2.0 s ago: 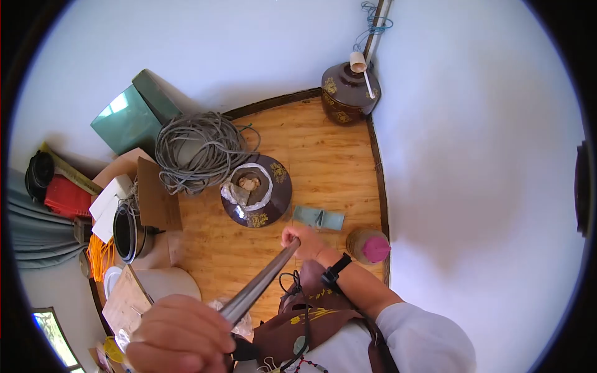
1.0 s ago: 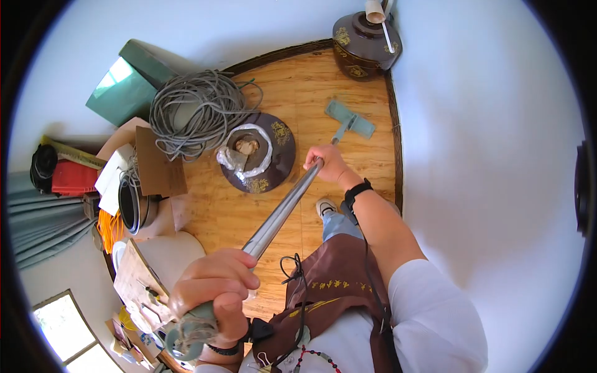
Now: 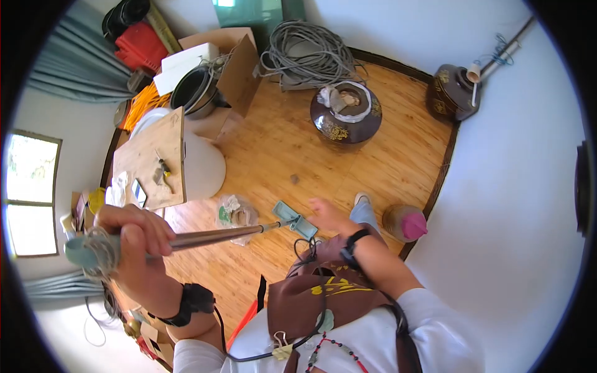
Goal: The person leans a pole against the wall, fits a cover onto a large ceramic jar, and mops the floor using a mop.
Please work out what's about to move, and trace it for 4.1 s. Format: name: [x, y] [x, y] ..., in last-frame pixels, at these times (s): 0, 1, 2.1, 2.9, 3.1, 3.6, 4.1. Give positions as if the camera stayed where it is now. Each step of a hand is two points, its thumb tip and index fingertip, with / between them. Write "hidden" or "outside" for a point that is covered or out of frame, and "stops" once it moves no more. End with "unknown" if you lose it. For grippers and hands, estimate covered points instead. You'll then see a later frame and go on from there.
flat mop with metal handle and teal head: [224, 234] [243, 55] [292, 40] [271, 48] [261, 47] [242, 49] [240, 48]
left hand: [129, 222]/[137, 224] [202, 37]/[202, 43] [268, 27]/[263, 33] [246, 37]/[243, 40] [241, 40]/[239, 41] [226, 43]/[225, 45] [228, 42]/[226, 44]
right hand: [308, 218]/[310, 202] [367, 95]/[371, 96] [337, 84]/[341, 82] [348, 86]/[351, 86] [350, 86]/[354, 86] [352, 91]/[354, 90] [354, 93]/[357, 91]

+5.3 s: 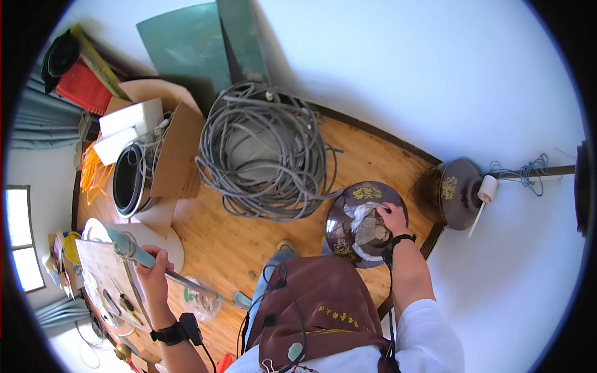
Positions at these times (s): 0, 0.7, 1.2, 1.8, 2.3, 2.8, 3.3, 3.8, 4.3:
flat mop with metal handle and teal head: [191, 284] [213, 269] [221, 245] [229, 224] [239, 218] [232, 208] [284, 208] [278, 206] [266, 235]
large brown ceramic jar with plastic-wrapped mouth: [367, 223] [382, 204] [383, 196] [394, 182] [397, 176] [400, 172] [405, 164] [406, 159] [408, 166]
left hand: [163, 252]/[161, 254] [194, 239]/[189, 240] [209, 213]/[204, 213] [239, 208]/[233, 208] [246, 203]/[240, 202] [242, 198]/[237, 199] [294, 202]/[289, 200] [288, 197]/[283, 197] [287, 211]/[275, 208]
right hand: [379, 209]/[385, 205] [392, 191]/[398, 187] [397, 183]/[404, 177] [408, 167]/[415, 164] [413, 161]/[417, 158] [417, 159]/[420, 153] [418, 152]/[424, 147] [421, 144]/[426, 142] [422, 153]/[427, 147]

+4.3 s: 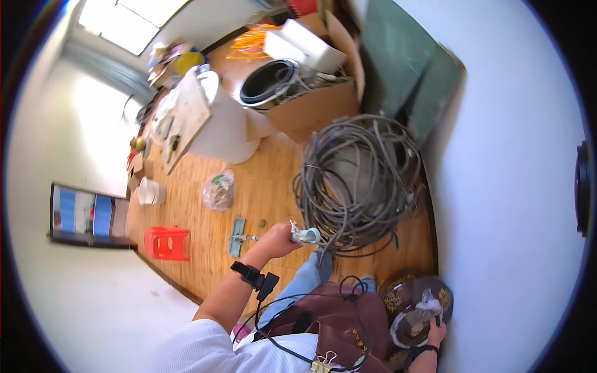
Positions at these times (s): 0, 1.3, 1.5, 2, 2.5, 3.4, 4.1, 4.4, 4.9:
flat mop with metal handle and teal head: [275, 238] [89, 270] [92, 257] [158, 226] [133, 221] [122, 225] [147, 238] [161, 243] [173, 242]
small gray clump of debris: [265, 226] [265, 226] [265, 226] [265, 226] [265, 226] [265, 226] [265, 226] [265, 226] [240, 238]
left hand: [303, 243]/[300, 233] [65, 283]/[71, 279] [76, 266]/[83, 265] [99, 223]/[110, 225] [88, 220]/[92, 223] [76, 223]/[79, 226] [135, 249]/[138, 249] [148, 252]/[151, 252] [156, 248]/[156, 250]
right hand: [432, 321]/[440, 321] [211, 256]/[216, 243] [197, 258]/[197, 238] [213, 226]/[214, 224] [164, 228]/[165, 228] [151, 234]/[152, 232] [183, 223]/[185, 222] [194, 232]/[193, 229] [203, 229]/[203, 226]

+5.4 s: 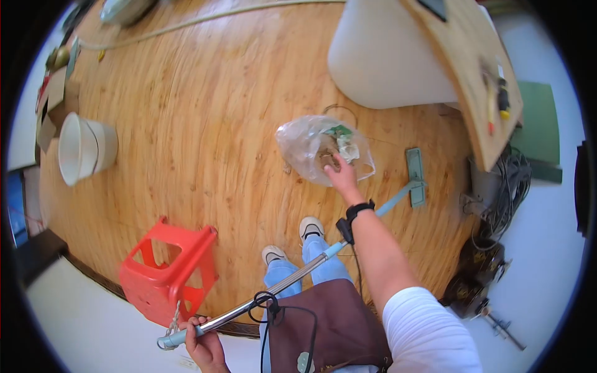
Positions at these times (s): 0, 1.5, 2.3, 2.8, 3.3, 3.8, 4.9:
flat mop with metal handle and teal head: [303, 271] [518, 243] [527, 296] [513, 282] [505, 284] [513, 352] [511, 277]
left hand: [188, 326]/[188, 326] [554, 292]/[548, 288] unknown
right hand: [325, 167]/[335, 153] [490, 220]/[489, 223] [481, 230]/[469, 248] [493, 264]/[491, 267] [482, 262]/[481, 266] [477, 273]/[462, 287] [498, 256]/[496, 258]

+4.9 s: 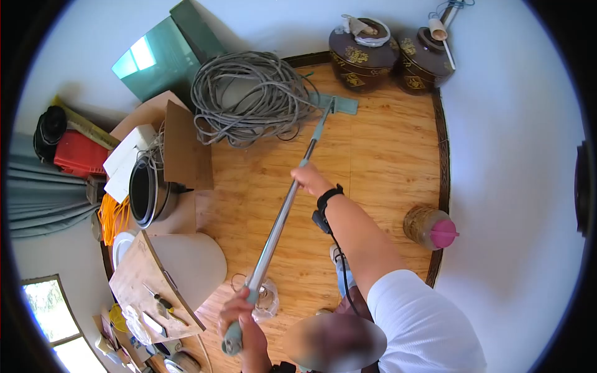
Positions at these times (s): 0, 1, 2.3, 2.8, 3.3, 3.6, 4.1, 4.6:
flat mop with metal handle and teal head: [290, 198] outside outside outside [397, 335] outside outside outside
right hand: [292, 171]/[296, 173] [257, 372]/outside outside outside [391, 277]/[394, 282] [346, 351]/[348, 355] outside [370, 356]/[371, 360]

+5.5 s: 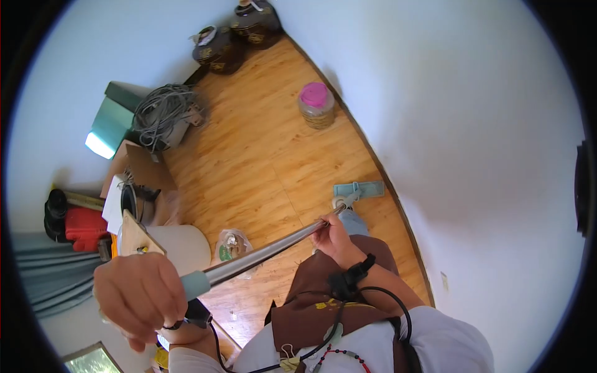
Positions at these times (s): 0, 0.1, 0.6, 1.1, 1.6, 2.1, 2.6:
flat mop with metal handle and teal head: [294, 239] [295, 253] [286, 189] [292, 224] [232, 263] [283, 303] [351, 369]
left hand: [148, 354]/[154, 343] [161, 366]/[166, 354] [224, 350]/[226, 333] [126, 266]/[140, 258] [87, 323]/[98, 321] outside outside
right hand: [322, 213]/[322, 219] [326, 218]/[325, 223] [292, 162]/[295, 168] [329, 210]/[330, 218] [264, 223]/[262, 231] [299, 242]/[296, 251] [369, 314]/[363, 319]

